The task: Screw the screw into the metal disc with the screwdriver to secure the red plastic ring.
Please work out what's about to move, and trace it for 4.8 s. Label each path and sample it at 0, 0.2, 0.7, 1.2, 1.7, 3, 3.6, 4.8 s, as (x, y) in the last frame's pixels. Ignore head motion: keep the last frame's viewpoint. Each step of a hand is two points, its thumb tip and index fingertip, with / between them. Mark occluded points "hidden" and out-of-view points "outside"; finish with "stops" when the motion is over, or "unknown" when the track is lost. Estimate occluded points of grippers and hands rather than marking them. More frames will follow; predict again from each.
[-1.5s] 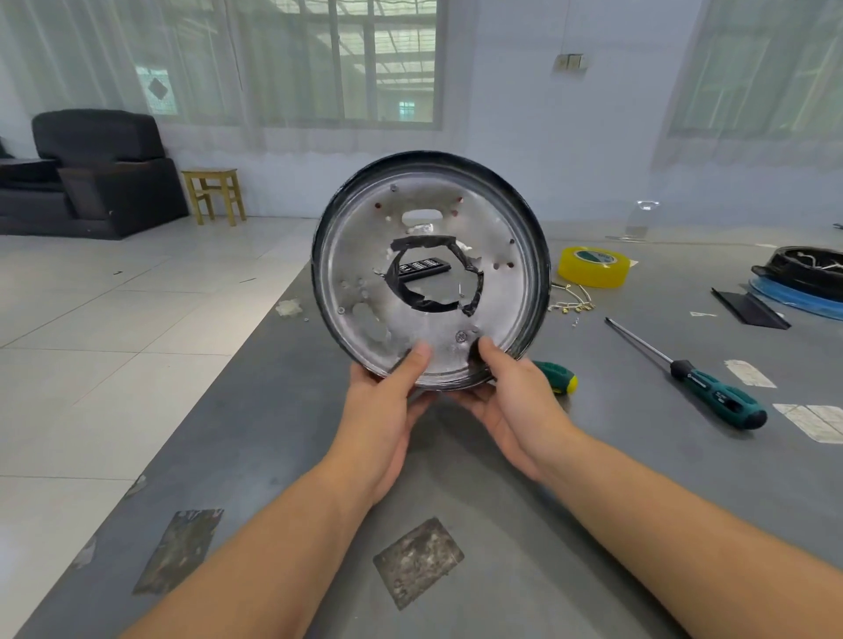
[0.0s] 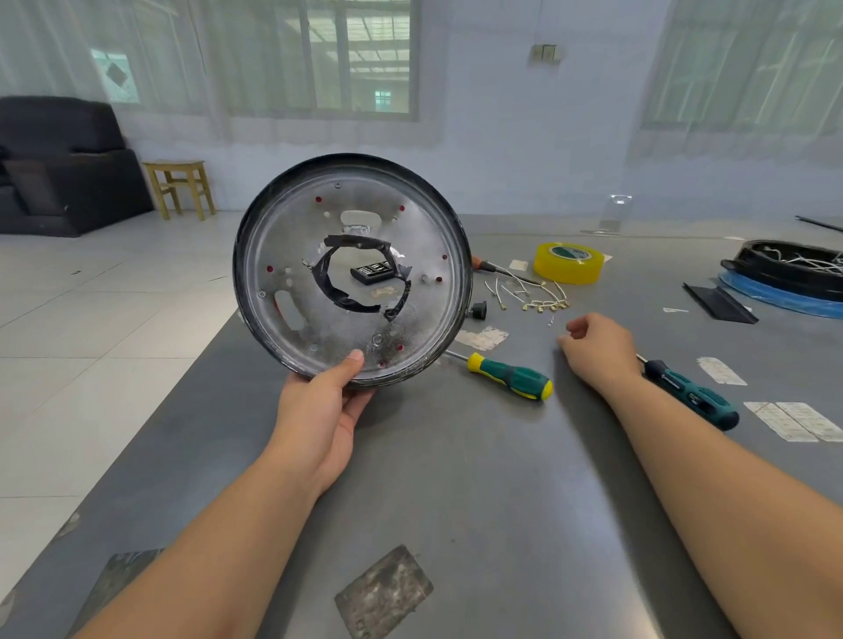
metal disc with red plastic ring: (353, 270) (348, 269) (360, 269) (356, 266) (321, 270) (403, 287) (421, 291) (429, 289)
small silver screw: (557, 328) (555, 324) (548, 315) (542, 304) (409, 426) (408, 391) stops
left hand: (361, 354)/(349, 339) (360, 353)/(351, 338) (364, 355)/(352, 337) (360, 355)/(344, 336) (343, 358)/(318, 343) (375, 365)/(355, 342) (383, 369)/(362, 344) (385, 373)/(365, 345)
right hand: (566, 336)/(569, 330) (546, 319)/(561, 318) (551, 318)/(546, 319) (546, 306)/(547, 293) (420, 427)/(408, 419) (413, 393)/(415, 390) stops

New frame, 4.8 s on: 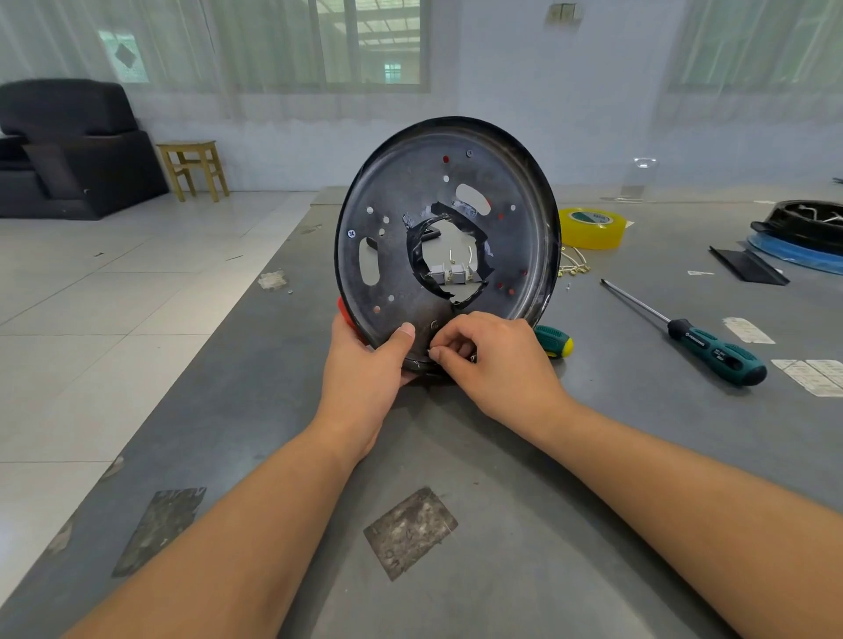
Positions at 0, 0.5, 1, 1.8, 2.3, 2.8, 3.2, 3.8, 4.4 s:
metal disc with red plastic ring: (448, 246) (445, 246) (415, 244) (311, 234) (318, 233) (316, 234) (324, 231) (329, 236) (321, 237)
green and yellow screwdriver: (547, 339) (547, 339) (547, 339) (523, 284) (455, 341) (456, 340) (450, 338) (443, 337) (440, 338)
small silver screw: (429, 349) (431, 347) (414, 344) (355, 325) (350, 330) (347, 327) (344, 329) stops
left hand: (405, 330)/(385, 304) (404, 331)/(384, 304) (388, 324)/(365, 298) (328, 316)/(301, 302) (323, 316)/(281, 299) (321, 316)/(280, 298) (320, 310)/(277, 292) (322, 313)/(280, 291) (315, 317)/(274, 299)
right hand: (433, 348)/(431, 347) (431, 348)/(437, 342) (452, 329)/(459, 322) (527, 295)/(524, 284) (474, 351)/(462, 334) (474, 349)/(462, 331) (469, 350)/(458, 324) (466, 360)/(453, 331) (469, 362)/(474, 318)

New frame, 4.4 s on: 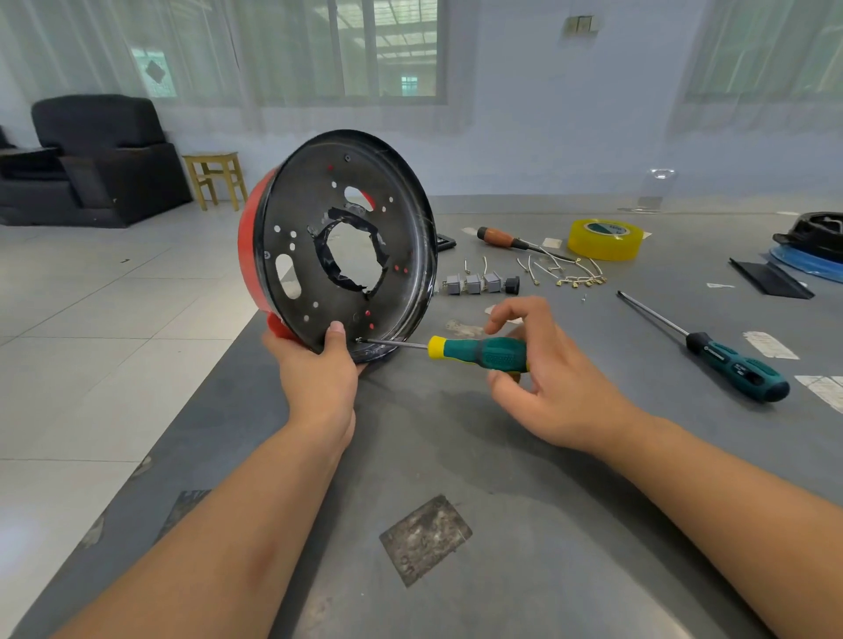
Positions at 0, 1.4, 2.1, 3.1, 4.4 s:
metal disc with red plastic ring: (341, 248) (356, 252) (364, 254) (371, 255) (364, 255)
small silver screw: (358, 340) (367, 343) (371, 348) stops
left hand: (334, 325)/(295, 308) (344, 325)/(306, 307) (347, 326)/(312, 310) (347, 325)/(329, 316) (343, 327)/(327, 324)
right hand: (484, 373)/(490, 328) (498, 337)/(496, 313) (489, 323)/(499, 319) (494, 336)/(498, 310) (487, 335)/(493, 319)

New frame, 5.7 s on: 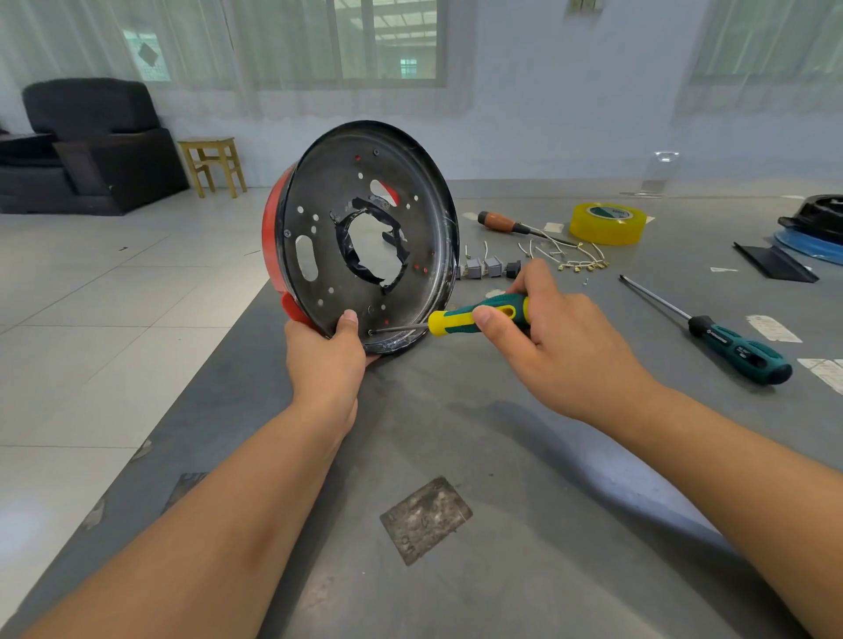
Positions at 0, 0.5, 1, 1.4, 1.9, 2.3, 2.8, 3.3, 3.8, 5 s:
metal disc with red plastic ring: (365, 238) (350, 237) (352, 231) (379, 232) (438, 255) (447, 245) (420, 247) (454, 241) (460, 231) (412, 231)
green and yellow screwdriver: (458, 320) (459, 322) (603, 279) (602, 322) (608, 314) stops
small silver screw: (371, 331) (367, 330) (370, 326) (387, 327) (397, 344) (381, 315) (336, 295) (361, 255) (367, 240) (328, 248)
left hand: (345, 312)/(329, 308) (341, 314)/(325, 303) (344, 310)/(326, 290) (352, 300)/(346, 295) (340, 263)/(381, 282) (371, 281)/(371, 289) (398, 327)/(394, 304) (444, 324)/(425, 308) (449, 316)/(440, 295) (419, 311)/(397, 295)
right hand: (479, 307)/(507, 304) (477, 310)/(507, 307) (621, 275)/(640, 262) (605, 340)/(617, 321) (521, 298)/(510, 289) (508, 334)/(503, 307) (489, 302)/(479, 310) (490, 331)/(479, 305) (486, 310)/(475, 303) (592, 270)/(590, 272)

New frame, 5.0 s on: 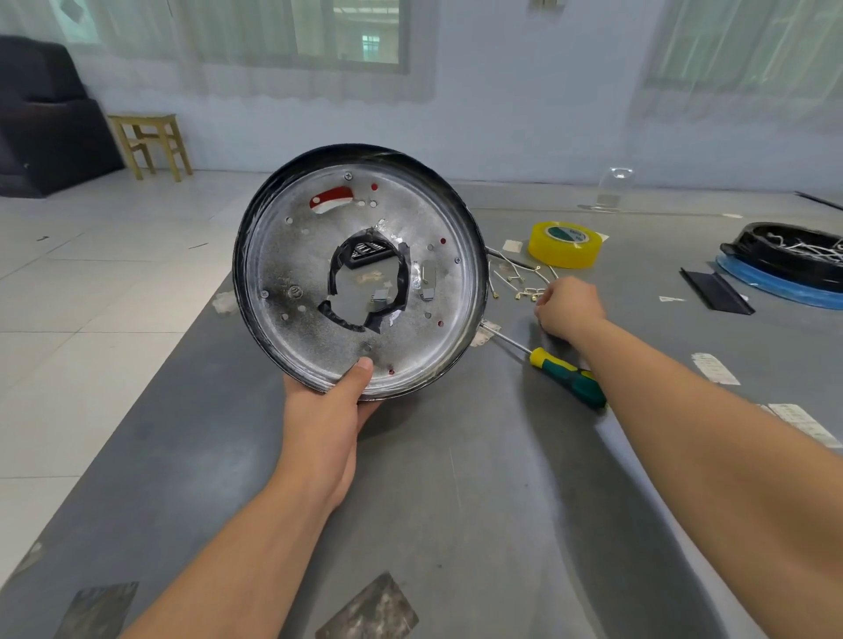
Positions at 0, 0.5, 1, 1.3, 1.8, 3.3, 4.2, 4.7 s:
metal disc with red plastic ring: (361, 273) (349, 277) (384, 282) (394, 283) (404, 284) (411, 285) (414, 285) (425, 284)
small silver screw: (265, 294) (250, 301) (285, 289) (294, 285) (306, 280) (313, 277) (316, 277) (328, 280)
small silver screw: hidden (449, 334) (404, 386) stops
left hand: (368, 362)/(346, 341) (360, 367)/(327, 341) (375, 374)/(351, 345) (380, 376)/(353, 346) (381, 373)/(351, 346) (382, 374)/(351, 343) (391, 371)/(350, 341) (392, 373)/(348, 336)
right hand: (549, 305)/(547, 305) (455, 339)/(450, 342) (409, 389)/(405, 381) (411, 386)/(409, 380) (406, 388)/(405, 389) (406, 389)/(410, 392) (407, 386)/(412, 388) (408, 387)/(419, 391)

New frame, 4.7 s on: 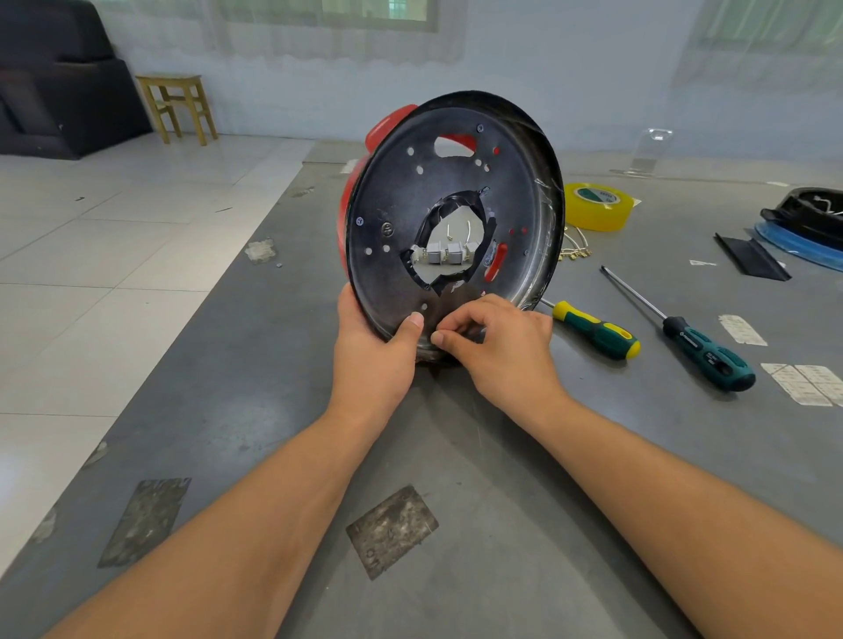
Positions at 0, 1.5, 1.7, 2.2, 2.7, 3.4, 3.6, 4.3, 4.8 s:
metal disc with red plastic ring: (453, 228) (337, 212) (321, 214) (332, 212) (337, 212) (364, 215) (382, 218) (360, 218) (371, 216)
green and yellow screwdriver: (580, 320) (543, 301) (509, 313) (483, 347) (478, 347) (475, 361) (479, 365) (471, 354) (475, 362)
small silver screw: (360, 221) (246, 235) (233, 243) (244, 239) (249, 239) (286, 229) hidden hidden hidden
small silver screw: (433, 333) (370, 305) (365, 306) (373, 312) (367, 310) (374, 312) (382, 315) (370, 315) (377, 315)
left hand: (418, 313)/(376, 279) (351, 302)/(310, 288) (344, 303)/(301, 288) (345, 301)/(301, 286) (346, 304)/(297, 289) (357, 299)/(308, 277) (365, 300)/(313, 274) (350, 304)/(302, 282) (356, 305)/(310, 282)
right hand: (433, 329)/(443, 332) (535, 297)/(534, 295) (499, 312)/(492, 300) (472, 346)/(464, 335) (465, 344)/(457, 330) (452, 351)/(465, 358) (461, 346)/(452, 376) (448, 355)/(451, 325) (443, 361)/(471, 361)

